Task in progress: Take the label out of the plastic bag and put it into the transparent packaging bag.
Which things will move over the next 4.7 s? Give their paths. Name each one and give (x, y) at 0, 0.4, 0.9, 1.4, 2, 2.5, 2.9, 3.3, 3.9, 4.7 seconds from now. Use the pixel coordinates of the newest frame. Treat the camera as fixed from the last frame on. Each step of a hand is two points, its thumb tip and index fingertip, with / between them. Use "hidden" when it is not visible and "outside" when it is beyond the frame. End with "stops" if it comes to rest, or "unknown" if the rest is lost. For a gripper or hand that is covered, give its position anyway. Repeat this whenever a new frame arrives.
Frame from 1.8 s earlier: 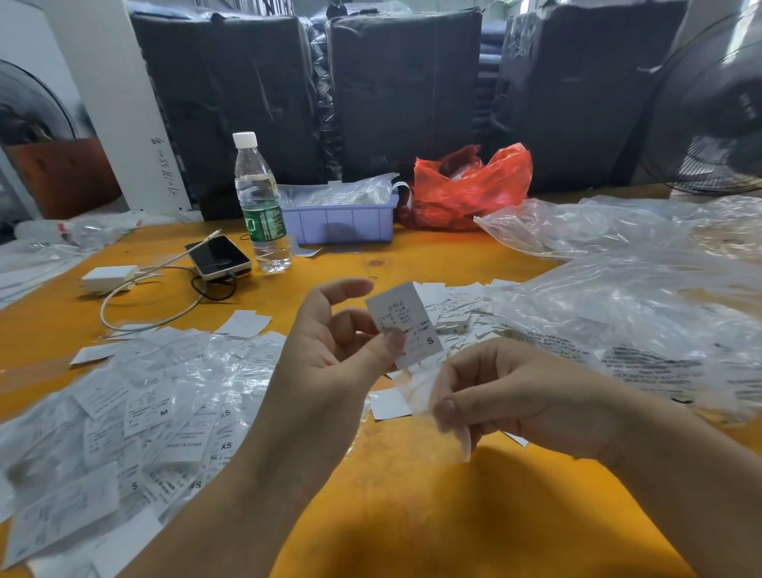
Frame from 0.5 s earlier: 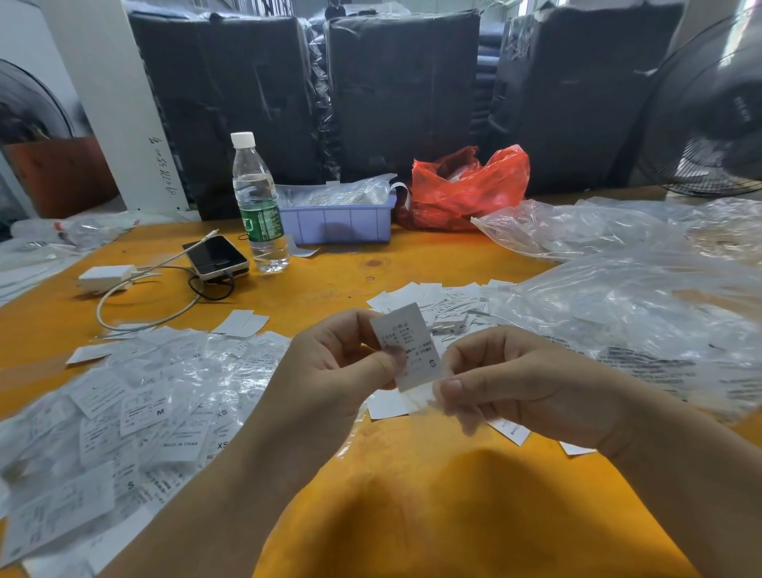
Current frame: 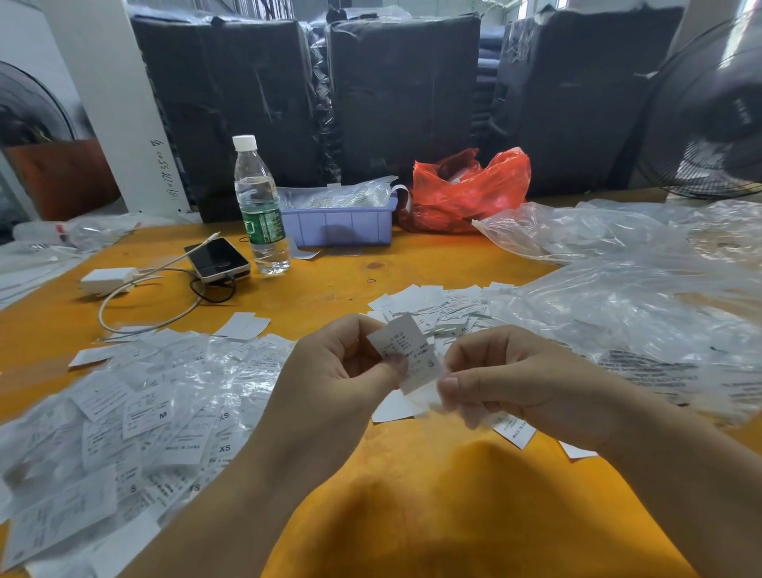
white size S label: (406, 353) (411, 355) (413, 362) (405, 358) (408, 355) (411, 357) (414, 355) (421, 342) (439, 347) (441, 350)
left hand: (407, 357)/(412, 347) (412, 362)/(410, 325) (423, 368)/(423, 338) (422, 369)/(416, 340) (416, 369)/(413, 351) (414, 359)/(416, 353) (431, 362)/(423, 343) (419, 370)/(410, 321) (412, 370)/(407, 325) (417, 368)/(409, 333)
right hand: (432, 401)/(445, 405) (435, 381)/(439, 398) (435, 385)/(424, 399) (428, 383)/(420, 393) (434, 399)/(425, 398) (425, 403)/(427, 406) (428, 382)/(434, 400) (438, 367)/(423, 374) (445, 362)/(419, 352) (443, 364)/(417, 351)

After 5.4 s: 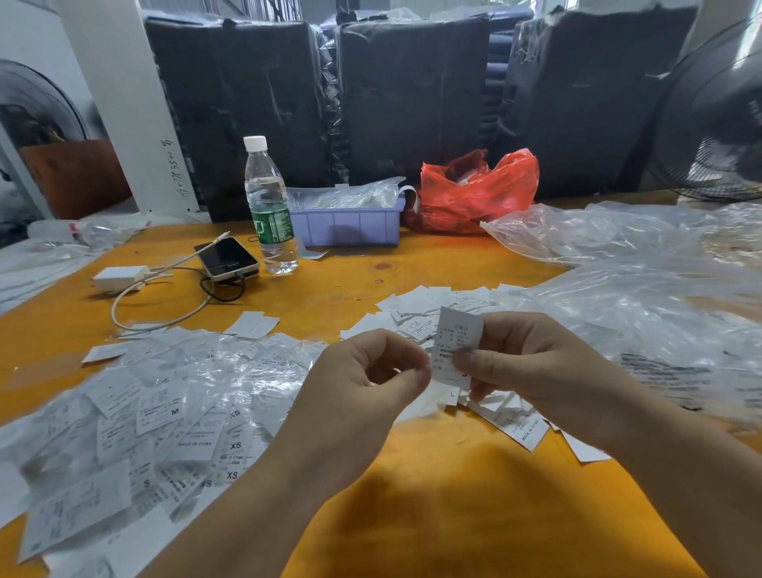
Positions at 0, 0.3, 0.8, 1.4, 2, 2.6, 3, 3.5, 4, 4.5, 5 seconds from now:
white size S label: (456, 348) (451, 353) (447, 357) (434, 335) (419, 343) (429, 332) (442, 349) (446, 365) (436, 356) (444, 366) (452, 372)
small transparent packaging bag: (436, 398) (433, 402) (428, 408) (426, 406) (436, 404) (442, 407) (432, 417) (417, 400) (415, 381) (423, 376) (427, 382)
left hand: (432, 365)/(437, 362) (431, 367)/(436, 363) (423, 368)/(431, 349) (421, 360)/(437, 362) (415, 370)/(428, 376) (430, 365)/(445, 372) (435, 381)/(442, 384) (423, 360)/(433, 368) (428, 368)/(429, 352) (413, 349)/(430, 363) (423, 360)/(434, 369)
right hand: (462, 363)/(431, 352) (446, 372)/(426, 365) (446, 387)/(422, 368) (439, 377)/(438, 369) (448, 378)/(456, 389) (459, 368)/(462, 381) (455, 355)/(446, 362) (450, 367)/(448, 372) (456, 352)/(460, 370) (446, 392)/(448, 389) (468, 378)/(467, 388)

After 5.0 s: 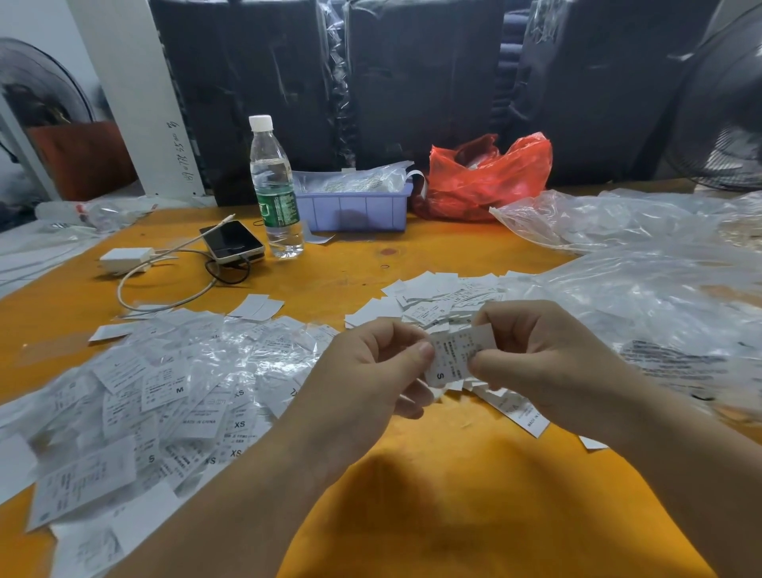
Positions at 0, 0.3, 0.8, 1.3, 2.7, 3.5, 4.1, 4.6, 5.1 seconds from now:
white size S label: (458, 355) (458, 365) (447, 345) (441, 353) (429, 373) (427, 367) (429, 398) (434, 445) (434, 445)
small transparent packaging bag: (433, 365) (438, 374) (434, 351) (433, 357) (429, 374) (427, 368) (429, 398) (434, 444) (434, 444)
left hand: (429, 343)/(440, 352) (434, 346)/(441, 359) (440, 352)/(449, 352) (449, 373)/(439, 344) (466, 389)/(451, 340) (466, 385)/(451, 334) (445, 372)/(436, 372) (439, 376)/(427, 356) (497, 423)/(480, 366)
right hand: (475, 361)/(474, 372) (470, 373)/(467, 389) (458, 359)/(448, 362) (449, 365)/(454, 375) (446, 372)/(443, 379) (455, 358)/(468, 374) (500, 313)/(500, 326) (528, 331)/(548, 341) (600, 329)/(584, 324)

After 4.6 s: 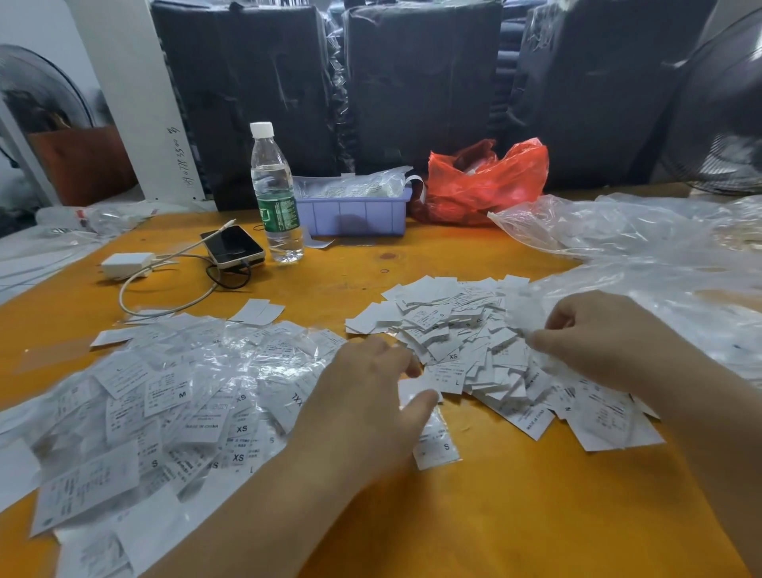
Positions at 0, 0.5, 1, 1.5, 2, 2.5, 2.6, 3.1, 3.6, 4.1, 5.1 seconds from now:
white size L label: hidden hidden (476, 364) (479, 381) (473, 371) (465, 367) (465, 367) (471, 377) (475, 385) (461, 362) (449, 317)
small transparent packaging bag: hidden hidden hidden hidden hidden hidden hidden hidden hidden (517, 305) (444, 369)
left hand: (439, 379)/(427, 360) (497, 426)/(480, 370) (467, 389)/(478, 355) (451, 377)/(476, 355) (444, 371)/(475, 353) (438, 364)/(474, 346) (436, 364)/(475, 362) (448, 369)/(477, 383) (458, 376)/(477, 387) (444, 361)/(463, 380) (446, 332)/(445, 354)
right hand: (526, 335)/(547, 344) (598, 333)/(582, 327) (597, 342)/(582, 334) (586, 345)/(584, 328) (577, 335)/(591, 317) (616, 332)/(610, 323) (614, 333)/(605, 329) (628, 329)/(617, 322) (625, 314)/(610, 299) (509, 307)/(501, 291) (446, 382)/(416, 330)

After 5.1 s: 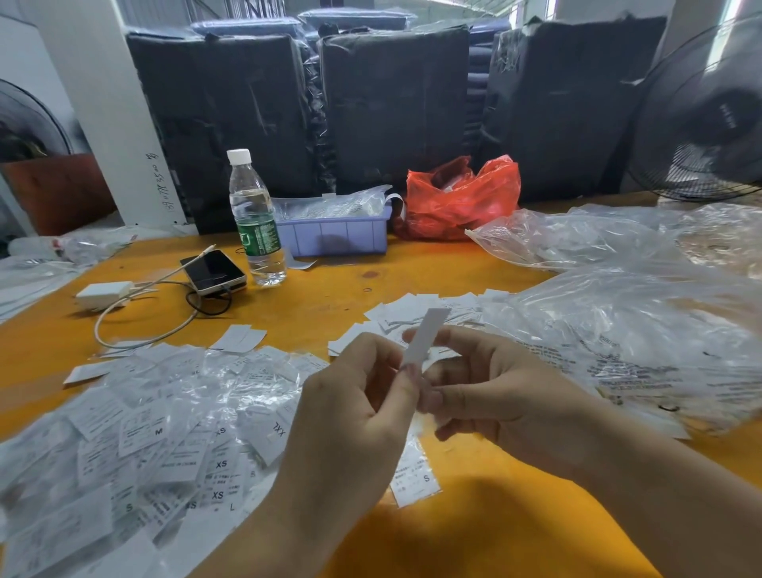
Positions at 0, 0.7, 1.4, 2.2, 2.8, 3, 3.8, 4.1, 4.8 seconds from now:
white size L label: (423, 341) (451, 375) (440, 379) (467, 336) (447, 348) (439, 365) (442, 360) (444, 368) (446, 370)
small transparent packaging bag: (419, 393) (416, 378) (399, 361) (399, 383) (407, 381) (417, 394) (394, 374) stops
left hand: (420, 356)/(420, 379) (415, 376)/(416, 372) (398, 380)/(391, 348) (424, 379)/(408, 381) (414, 388)/(398, 394) (429, 408)/(414, 410) (412, 386)/(399, 354) (411, 385)/(394, 351) (423, 400)/(401, 351)
right hand: (421, 408)/(392, 355) (417, 404)/(420, 377) (440, 382)/(418, 359) (442, 371)/(433, 340) (452, 351)/(417, 325) (414, 397)/(420, 335) (440, 375)/(431, 328) (439, 372)/(426, 351) (435, 376)/(420, 355)

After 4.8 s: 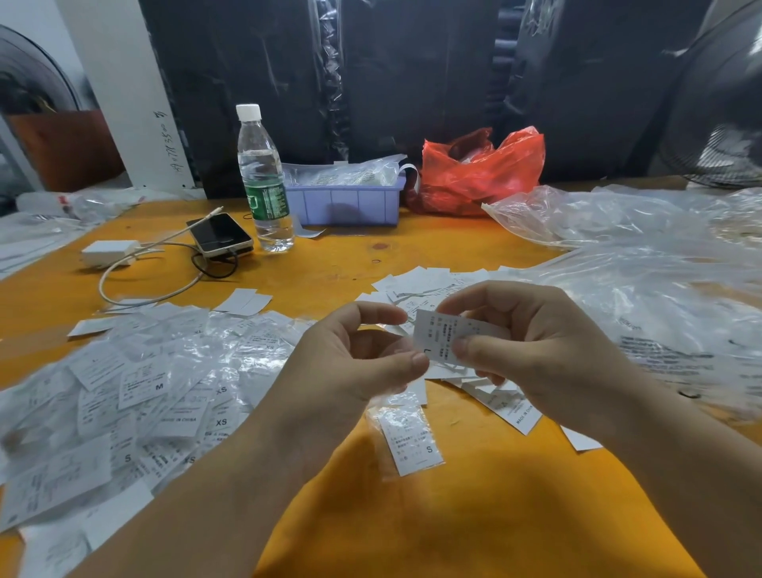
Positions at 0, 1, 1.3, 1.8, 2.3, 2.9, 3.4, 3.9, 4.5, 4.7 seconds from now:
white size L label: (458, 340) (465, 362) (472, 357) (485, 346) (465, 321) (461, 346) (464, 329) (466, 331) (467, 329) (461, 343)
small transparent packaging bag: (405, 342) (412, 349) (407, 357) (427, 360) (423, 349) (410, 355) stops
left hand: (433, 369)/(412, 318) (435, 373)/(423, 326) (445, 376)/(425, 323) (420, 355)/(424, 365) (418, 347)/(417, 347) (421, 347)/(417, 350) (424, 364)/(416, 342) (423, 367)/(413, 340) (424, 374)/(418, 345) (419, 369)/(413, 342)
right hand: (446, 346)/(432, 322) (442, 373)/(417, 378) (424, 371)/(421, 384) (436, 355)/(439, 370) (456, 335)/(449, 333) (459, 359)/(441, 361) (452, 338)/(435, 305) (455, 341)/(437, 314) (462, 333)/(447, 333) (449, 350)/(440, 350)

